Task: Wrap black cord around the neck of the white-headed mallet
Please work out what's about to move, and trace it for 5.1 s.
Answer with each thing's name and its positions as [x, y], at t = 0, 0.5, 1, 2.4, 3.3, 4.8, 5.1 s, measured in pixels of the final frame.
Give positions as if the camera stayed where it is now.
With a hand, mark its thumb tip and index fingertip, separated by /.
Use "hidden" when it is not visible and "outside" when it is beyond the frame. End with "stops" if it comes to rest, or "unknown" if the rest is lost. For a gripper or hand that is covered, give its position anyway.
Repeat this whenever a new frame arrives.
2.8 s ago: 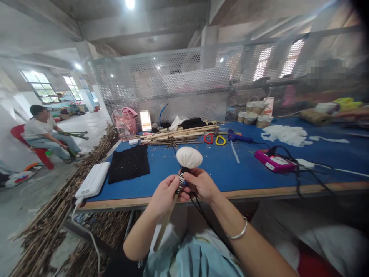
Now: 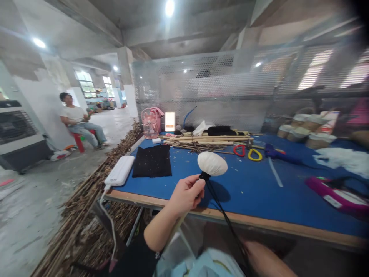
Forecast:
white-headed bamboo mallet: [200, 187] [209, 193] [208, 193] [206, 194] [210, 195] [207, 196] [204, 191]
black cord: [224, 212] [223, 198] [220, 194] [222, 187] [219, 187] [240, 237] [245, 240]
left hand: [206, 180]/[208, 186] [217, 194]/[219, 182] [219, 197]/[209, 188] [208, 192]/[205, 191] [220, 200]/[209, 187] [216, 199]/[210, 188] [211, 192]/[203, 185]
right hand: [241, 251]/[244, 253] [221, 196]/[208, 185] [220, 191]/[231, 211] [220, 190]/[231, 208] [216, 189]/[212, 185] [213, 188]/[211, 186] [218, 191]/[215, 196]

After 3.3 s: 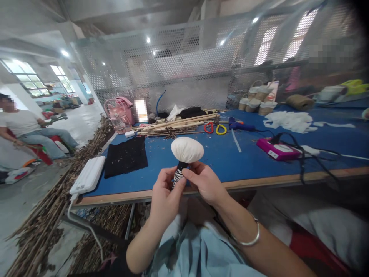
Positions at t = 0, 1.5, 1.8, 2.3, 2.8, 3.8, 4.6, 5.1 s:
white-headed bamboo mallet: [178, 177] [176, 179] [173, 175] [174, 180] [167, 145] [175, 136] [174, 137] [170, 138]
black cord: [186, 168] [204, 207] [207, 208] [201, 202] [191, 172] [193, 155] [176, 131] [172, 131]
left hand: [186, 180]/[177, 170] [183, 180]/[179, 170] [178, 174]/[173, 170] [175, 177]/[174, 175] [161, 131]/[164, 142] [181, 137]/[175, 133] [177, 137]/[173, 132] [177, 139]/[170, 140]
right hand: [182, 170]/[180, 167] [179, 170]/[179, 168] [184, 172]/[184, 176] [183, 172]/[186, 171] [167, 133]/[174, 136] [175, 128]/[175, 134] [173, 129]/[175, 138] [171, 130]/[174, 138]

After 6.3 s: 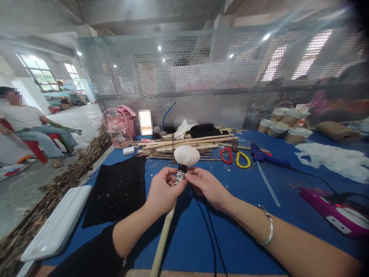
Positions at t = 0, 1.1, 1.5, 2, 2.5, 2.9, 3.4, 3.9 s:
white-headed bamboo mallet: [179, 179] [178, 180] [182, 181] [182, 187] [181, 182] [185, 192] [181, 224] [180, 222]
black cord: [210, 225] [211, 223] [212, 223] [213, 230] [216, 225] [223, 239] [225, 270] [220, 265]
left hand: [188, 180]/[180, 174] [186, 181]/[179, 173] [190, 179]/[184, 176] [193, 186]/[186, 177] [188, 174]/[189, 179] [190, 184]/[191, 183] [188, 218]/[181, 217] [188, 221]/[178, 213]
right hand: [184, 174]/[187, 179] [189, 175]/[188, 178] [192, 176]/[191, 174] [185, 177]/[187, 181] [192, 173]/[194, 185] [191, 183]/[193, 191] [188, 214]/[192, 229] [186, 209]/[189, 223]

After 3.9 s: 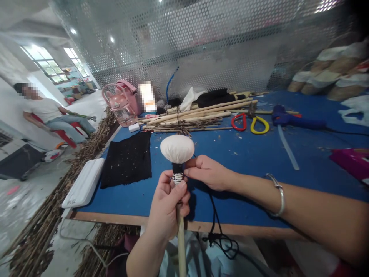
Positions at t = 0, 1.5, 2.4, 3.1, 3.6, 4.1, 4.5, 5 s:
white-headed bamboo mallet: [178, 182] [175, 179] [181, 179] [176, 174] [175, 177] [183, 175] [172, 175] [172, 184]
black cord: [215, 215] [215, 212] [214, 211] [208, 203] [207, 202] [210, 210] [212, 210] [210, 213]
left hand: [185, 181]/[177, 175] [174, 174]/[178, 177] [178, 169]/[187, 176] [181, 172]/[178, 173] [175, 172]/[178, 176] [186, 175]/[176, 163] [175, 168]/[179, 170] [168, 173]/[178, 178]
right hand: [185, 172]/[188, 183] [186, 170]/[198, 179] [181, 165]/[194, 176] [185, 158]/[200, 173] [178, 163]/[183, 179] [182, 166]/[178, 159] [183, 164]/[183, 171] [181, 172]/[181, 179]

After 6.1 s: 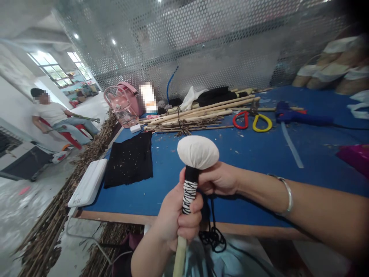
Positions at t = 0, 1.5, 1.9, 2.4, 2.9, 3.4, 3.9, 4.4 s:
white-headed bamboo mallet: [189, 195] [146, 133] [152, 143] [156, 143] [169, 146] [168, 143] [170, 145] [173, 135]
black cord: [212, 219] [213, 220] [196, 199] [190, 190] [191, 192] [182, 175] [189, 191] hidden
left hand: [190, 179]/[201, 193] [154, 116]/[150, 127] [157, 128]/[159, 135] [166, 129]/[166, 139] [181, 138]/[177, 150] [176, 138]/[178, 141] [176, 136]/[177, 148] [179, 129]/[182, 131]
right hand: [195, 187]/[187, 184] [277, 171]/[284, 189] [190, 134]/[194, 136] [214, 115]/[220, 106] [169, 162]/[168, 148] [180, 140]/[196, 151] [186, 145]/[188, 144] unknown

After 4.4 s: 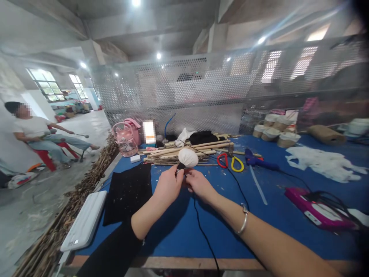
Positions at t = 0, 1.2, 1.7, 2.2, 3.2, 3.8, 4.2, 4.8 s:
white-headed bamboo mallet: [178, 174] [181, 178] [181, 181] [190, 183] [177, 175] [183, 181] [182, 180] [179, 177]
left hand: [183, 171]/[184, 171] [189, 177]/[180, 176] [183, 175]/[184, 179] [180, 174]/[184, 172] [184, 177]/[179, 173] [185, 176]/[188, 179] [189, 179]/[182, 175] [185, 173]/[181, 173]

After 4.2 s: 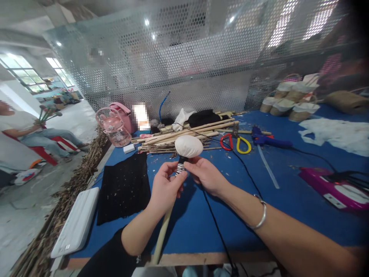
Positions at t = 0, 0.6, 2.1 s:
black cord: [215, 221] [217, 217] [210, 213]
left hand: [187, 171]/[179, 166] [181, 166]/[177, 165] [179, 168]/[172, 166]
right hand: [184, 163]/[183, 166] [187, 163]/[187, 170] [185, 163]/[194, 172]

